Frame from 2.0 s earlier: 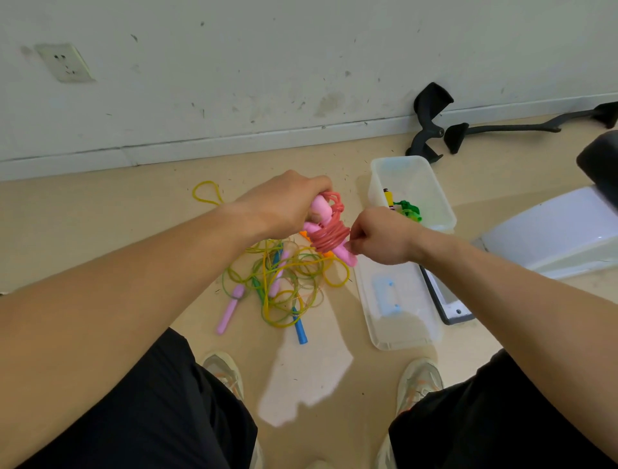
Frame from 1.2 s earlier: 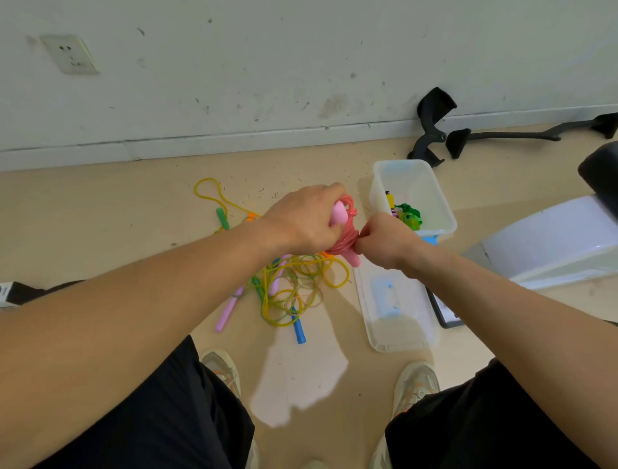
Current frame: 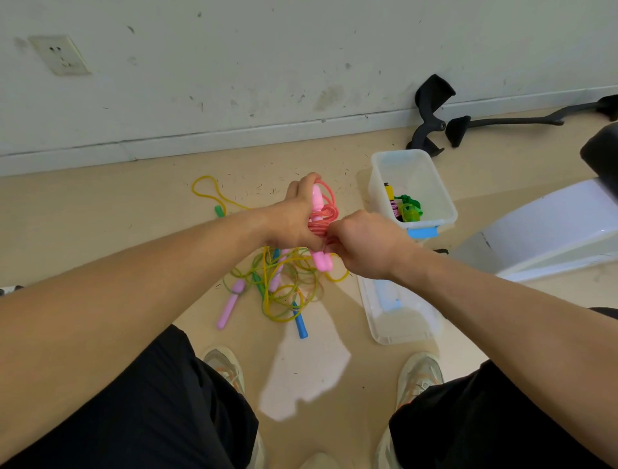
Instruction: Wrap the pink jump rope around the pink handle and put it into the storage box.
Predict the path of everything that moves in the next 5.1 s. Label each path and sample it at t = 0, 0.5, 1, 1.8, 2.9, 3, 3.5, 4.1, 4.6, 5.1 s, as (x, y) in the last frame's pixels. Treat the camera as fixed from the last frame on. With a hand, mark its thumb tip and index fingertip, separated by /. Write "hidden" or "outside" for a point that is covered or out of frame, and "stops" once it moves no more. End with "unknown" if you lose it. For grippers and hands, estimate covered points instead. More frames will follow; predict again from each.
pink jump rope with pink handles: (322, 221) (323, 231) (331, 231) (338, 222) (335, 227) (334, 230) (346, 229) (338, 227) (338, 231) (338, 241)
left hand: (318, 248)/(315, 177) (321, 257)/(322, 185) (329, 256)/(332, 188) (339, 246)/(331, 181) (338, 209)/(334, 201) (337, 206)/(333, 197) (332, 197)/(335, 192) (315, 216)/(323, 209) (318, 212)/(328, 210) (335, 213)/(337, 221)
right hand: (332, 242)/(333, 244) (334, 249)/(334, 249) (339, 246)/(355, 259) (342, 228)/(354, 214) (350, 225)/(343, 203) (346, 229)/(338, 203) (346, 207)/(350, 206) (341, 206)/(342, 206) (338, 210)/(340, 216) (340, 214)/(349, 221)

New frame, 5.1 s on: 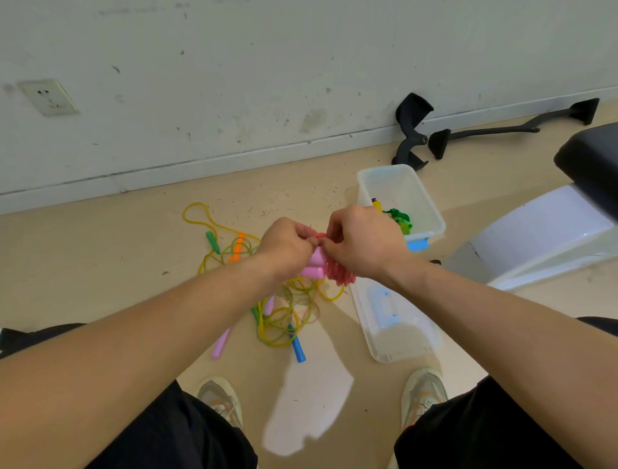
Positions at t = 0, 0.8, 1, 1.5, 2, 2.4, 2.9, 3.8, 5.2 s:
pink jump rope with pink handles: (325, 263) (324, 240) (335, 224) (332, 225) (325, 235) (330, 240) (327, 249) (333, 255) (352, 245)
left hand: (321, 235)/(323, 242) (310, 260)/(307, 239) (319, 251)/(309, 231) (324, 253)/(316, 239) (316, 240)/(316, 233) (321, 244)/(327, 237) (315, 256)/(320, 266) (327, 255)/(322, 267) (341, 230)/(347, 235)
right hand: (325, 237)/(334, 242) (318, 240)/(330, 231) (317, 230)/(349, 194) (329, 239)/(329, 186) (318, 236)/(319, 208) (319, 264)/(317, 217) (319, 259)/(332, 237) (325, 252)/(344, 243) (367, 285)/(364, 218)

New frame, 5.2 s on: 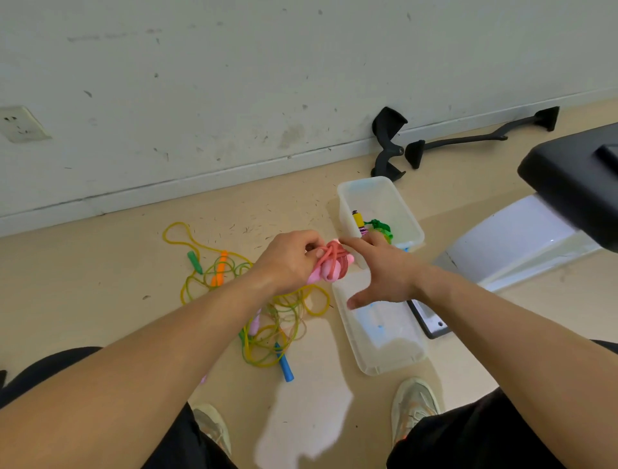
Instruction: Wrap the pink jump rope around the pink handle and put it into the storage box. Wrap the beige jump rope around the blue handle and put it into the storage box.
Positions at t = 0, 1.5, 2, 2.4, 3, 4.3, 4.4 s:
pink jump rope with pink handles: (332, 262) (376, 204) (368, 210) stops
beige jump rope with blue handles: (284, 363) (284, 363) (284, 363) (284, 363) (284, 363) (309, 275) (313, 261)
left hand: (319, 249)/(326, 254) (359, 192)/(367, 182) (354, 203)/(360, 199) (324, 231)/(326, 227) (273, 323)/(276, 324) (297, 310)/(298, 312) (290, 295)/(293, 299)
right hand: (347, 304)/(341, 236) (371, 214)/(390, 200) (366, 219)/(381, 209) (366, 221)/(368, 211) (315, 316)/(308, 314) (310, 275)/(309, 274) (317, 259)/(317, 258)

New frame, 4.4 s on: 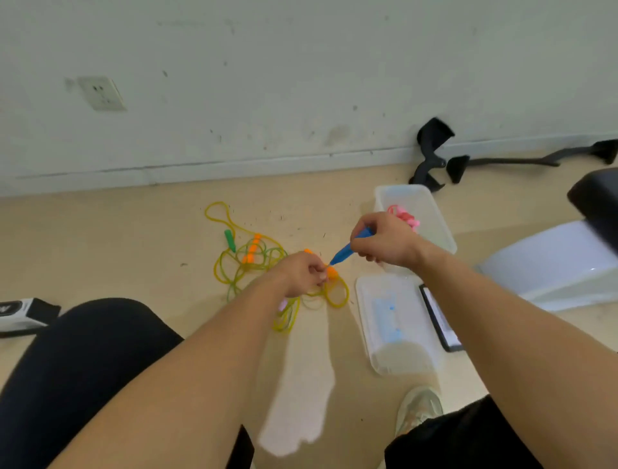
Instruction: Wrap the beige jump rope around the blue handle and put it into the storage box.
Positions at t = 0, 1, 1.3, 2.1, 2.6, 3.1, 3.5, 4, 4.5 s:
beige jump rope with blue handles: (348, 250) (341, 228) (337, 212) (340, 232) (363, 207) (345, 224) (368, 209) (372, 199) (356, 230)
left hand: (321, 278)/(324, 281) (322, 205)/(326, 210) (315, 185)/(316, 204) (330, 191)/(330, 201) (330, 239)/(335, 240) (334, 197)/(333, 209) (304, 209)/(311, 208) (338, 251)/(341, 249) (323, 177)/(328, 187)
right hand: (355, 246)/(355, 245) (326, 247)/(319, 235) (322, 213)/(323, 229) (321, 245)/(322, 249) (342, 179)/(343, 201) (322, 238)/(323, 235) (344, 182)/(342, 200) (353, 160)/(350, 179) (339, 223)/(335, 224)

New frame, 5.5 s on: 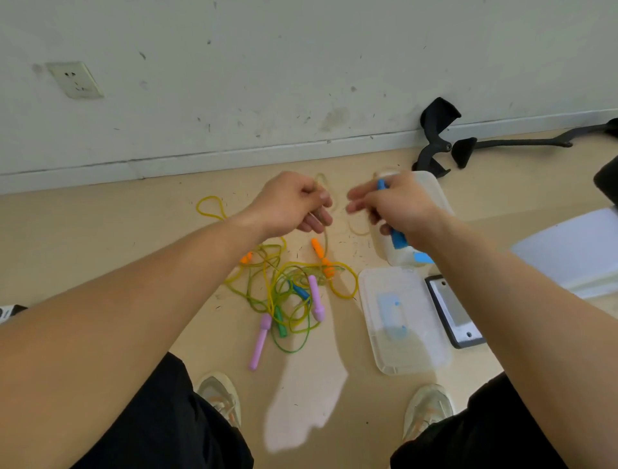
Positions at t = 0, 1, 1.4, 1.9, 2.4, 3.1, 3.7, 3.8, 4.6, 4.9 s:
beige jump rope with blue handles: (383, 210) (388, 183) (342, 217) (371, 182) (340, 220) (386, 189) (354, 195) (359, 194) (372, 182) (372, 181)
green jump rope with purple handles: (289, 319) (289, 319) (289, 319) (289, 319) (289, 319) (289, 319) (289, 319) (289, 319) (319, 241) (304, 250)
left hand: (324, 194)/(329, 209) (317, 238)/(317, 248) (327, 151)/(334, 170) (336, 258)/(342, 244) (326, 163)/(333, 176) (319, 216)/(321, 232) (296, 141)/(303, 162) (299, 198)/(306, 205) (313, 142)/(321, 164) (319, 159)/(323, 182)
right hand: (362, 204)/(350, 197) (381, 131)/(367, 158) (310, 226)/(318, 237) (353, 125)/(348, 164) (311, 231)/(317, 244) (355, 149)/(355, 179) (331, 175)/(331, 200) (338, 164)/(333, 190) (366, 163)/(370, 187) (350, 164)/(349, 176)

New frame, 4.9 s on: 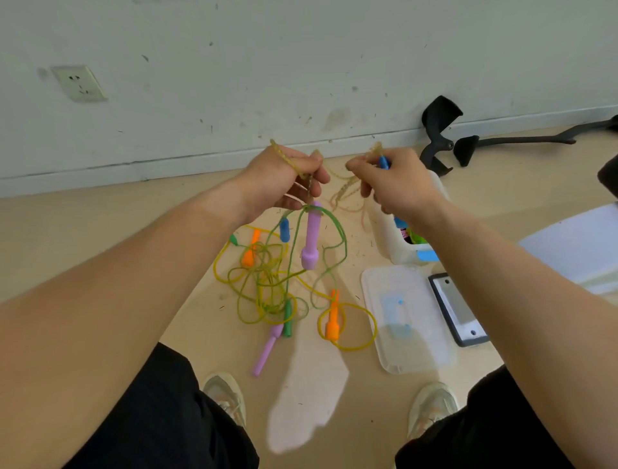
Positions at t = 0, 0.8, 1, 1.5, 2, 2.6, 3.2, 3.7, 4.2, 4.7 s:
beige jump rope with blue handles: (375, 179) (379, 200) (383, 201) (398, 200) (385, 195) (388, 193) (386, 190) (377, 204) (387, 211) (340, 239)
green jump rope with purple handles: (309, 247) (335, 252) (329, 247) (333, 234) (333, 240) (317, 277) (305, 305) (297, 333) stops
left hand: (322, 157)/(326, 180) (340, 226)/(335, 196) (340, 209)/(331, 191) (271, 210)/(277, 218) (338, 209)/(326, 208) (339, 196)/(333, 214) (299, 211)/(301, 230) (344, 229)/(353, 224) (329, 211)/(329, 223) (299, 207)/(308, 198)
right hand: (353, 162)/(352, 175) (345, 173)/(349, 192) (349, 174)/(354, 192) (386, 174)/(385, 191) (352, 165)/(354, 185) (366, 159)/(364, 176) (390, 158)/(381, 172) (347, 156)/(348, 177) (369, 179)/(381, 215) (327, 226)/(326, 228)

